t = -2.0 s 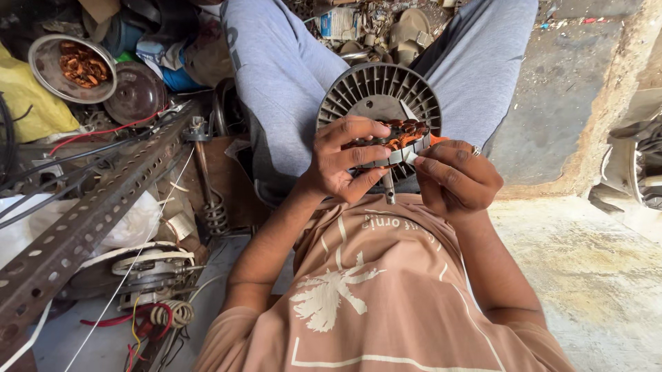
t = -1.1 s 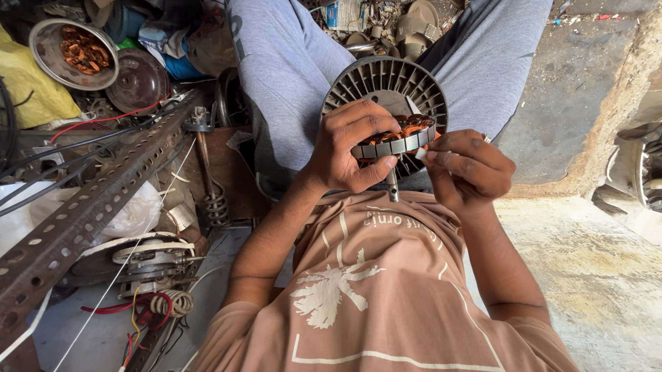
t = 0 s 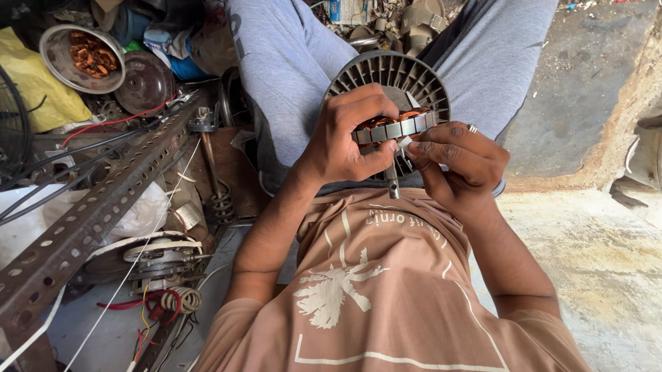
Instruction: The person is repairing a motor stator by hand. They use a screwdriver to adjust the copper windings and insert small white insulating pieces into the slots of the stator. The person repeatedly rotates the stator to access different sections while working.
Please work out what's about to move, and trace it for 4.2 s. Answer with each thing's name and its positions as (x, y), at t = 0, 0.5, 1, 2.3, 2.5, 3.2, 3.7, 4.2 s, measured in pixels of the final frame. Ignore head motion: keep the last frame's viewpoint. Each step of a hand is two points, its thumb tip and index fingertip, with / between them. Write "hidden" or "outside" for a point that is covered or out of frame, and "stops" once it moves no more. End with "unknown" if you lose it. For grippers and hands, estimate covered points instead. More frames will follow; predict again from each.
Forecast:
motor stator with copper windings: (394, 128) (393, 125) (395, 121) (376, 104) (376, 104) (384, 113) (382, 112) (382, 121)
left hand: (390, 142)/(389, 121) (393, 137)/(388, 122) (390, 135)/(387, 119) (383, 128)/(383, 109) (382, 126)/(384, 109) (382, 149)/(393, 130) (385, 146)/(387, 126) (383, 150)/(381, 123)
right hand: (412, 146)/(415, 143) (412, 140)/(412, 135) (408, 136)/(404, 131) (393, 139)/(407, 133) (391, 140)/(410, 134) (395, 143)/(408, 143) (396, 132)/(404, 140) (403, 144)/(411, 143)

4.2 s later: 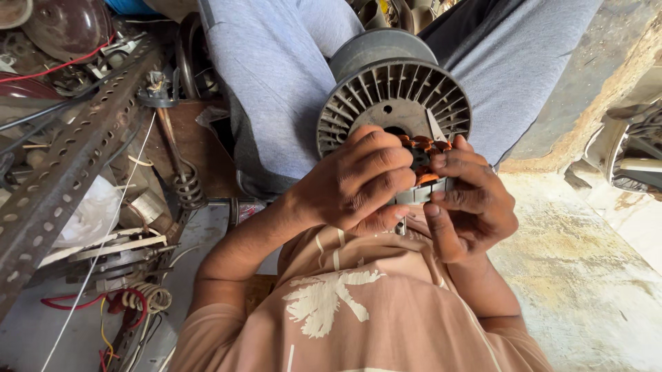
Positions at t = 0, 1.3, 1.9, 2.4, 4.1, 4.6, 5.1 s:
motor stator with copper windings: (408, 168) (397, 166) (405, 167) (410, 193) (378, 157) (393, 145) (381, 145)
left hand: (407, 208)/(409, 176) (401, 217)/(399, 201) (413, 209)/(397, 190) (429, 222)/(406, 222) (376, 155)/(376, 149) (404, 135)/(389, 135) (391, 105)/(379, 114)
right hand: (430, 200)/(438, 197) (426, 213)/(460, 198) (433, 200)/(476, 177) (454, 213)/(452, 157) (468, 93)/(487, 51) unknown

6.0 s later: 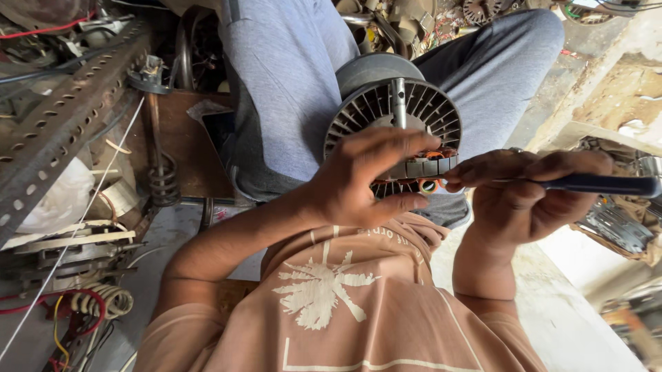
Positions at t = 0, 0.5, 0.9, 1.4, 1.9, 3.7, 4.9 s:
dark blue screwdriver: (564, 183) (549, 211) (538, 217) (536, 228) (534, 226) hidden hidden
left hand: (424, 195)/(432, 139) (425, 192)/(418, 149) (424, 187)/(412, 150) (427, 192)/(405, 152) (426, 191)/(404, 154) (418, 112)/(409, 125) (400, 195)/(408, 186)
right hand: (538, 194)/(556, 166) (509, 210)/(585, 193) (500, 205)/(543, 201) (480, 224)/(526, 197) (491, 206)/(539, 201) unknown

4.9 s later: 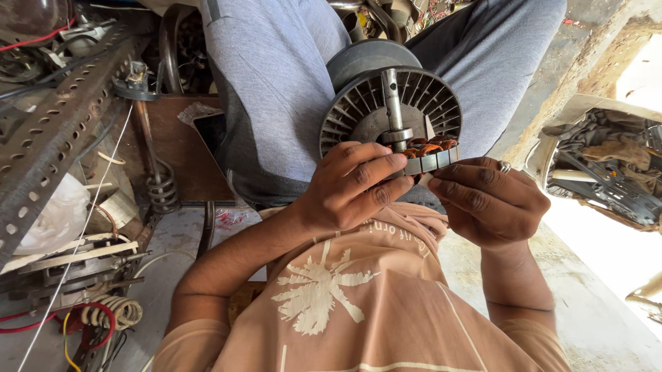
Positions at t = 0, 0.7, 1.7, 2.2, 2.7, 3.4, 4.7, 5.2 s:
motor stator with copper windings: (409, 159) (405, 156) (395, 132) (393, 132) (406, 166) (422, 162) stops
small white insulating piece: hidden hidden hidden hidden hidden (354, 182) (426, 236) (426, 245)
left hand: (402, 190)/(409, 181) (409, 187)/(414, 171) (415, 176)/(390, 108) (415, 175)/(391, 121) (367, 187)/(354, 148) (351, 174)/(343, 167) (423, 248)/(419, 241) (425, 260)/(424, 252)
right hand: (435, 175)/(436, 176) (420, 169)/(423, 170) (424, 163)/(455, 150) (417, 167)/(423, 142) (434, 184)/(441, 175) (422, 202)/(428, 193) (438, 237)/(433, 228) (433, 241)/(431, 232)

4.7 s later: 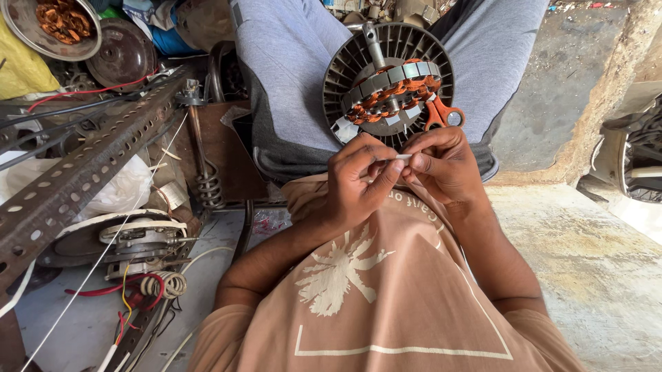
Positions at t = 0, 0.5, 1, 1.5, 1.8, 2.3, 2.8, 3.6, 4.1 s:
small white insulating piece: (403, 157) (405, 164) (408, 167) (406, 168) (407, 161) (404, 160) (401, 159) (405, 146) (407, 91)
left hand: (399, 162)/(396, 158) (399, 168)/(399, 163) (400, 166)/(399, 165) (402, 169)/(401, 164) (403, 164)/(402, 161) (402, 165)/(397, 158) (398, 158)/(393, 157) (389, 144)/(386, 137) (388, 113)/(390, 103)
right hand: (418, 160)/(412, 153) (415, 166)/(413, 159) (420, 163)/(415, 159) (416, 169)/(413, 164) (413, 161)/(413, 158) (410, 160)/(411, 154) (410, 164)/(410, 156) (411, 142)/(411, 133) (412, 88)/(414, 88)

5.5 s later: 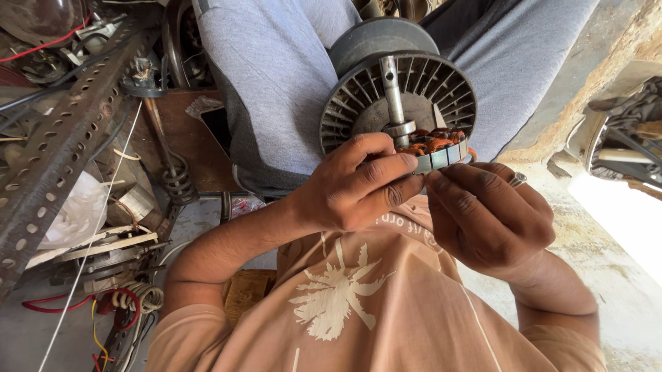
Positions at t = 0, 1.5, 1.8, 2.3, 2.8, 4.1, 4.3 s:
motor stator with copper windings: (412, 156) (398, 125) (394, 146) (429, 195) stops
small white insulating piece: hidden hidden hidden (359, 174) (364, 192) (423, 255) (415, 254)
left hand: (413, 192)/(422, 177) (407, 176)/(390, 134) (375, 202)/(361, 150) (356, 176)/(345, 164) (365, 200)/(363, 193) (420, 272)/(419, 262) (412, 268)/(411, 260)
right hand: (431, 176)/(436, 173) (417, 161)/(428, 136) (424, 186)/(437, 136) (481, 222)/(492, 214) (446, 223)/(451, 220) (428, 248)/(423, 240) (419, 254)/(416, 243)

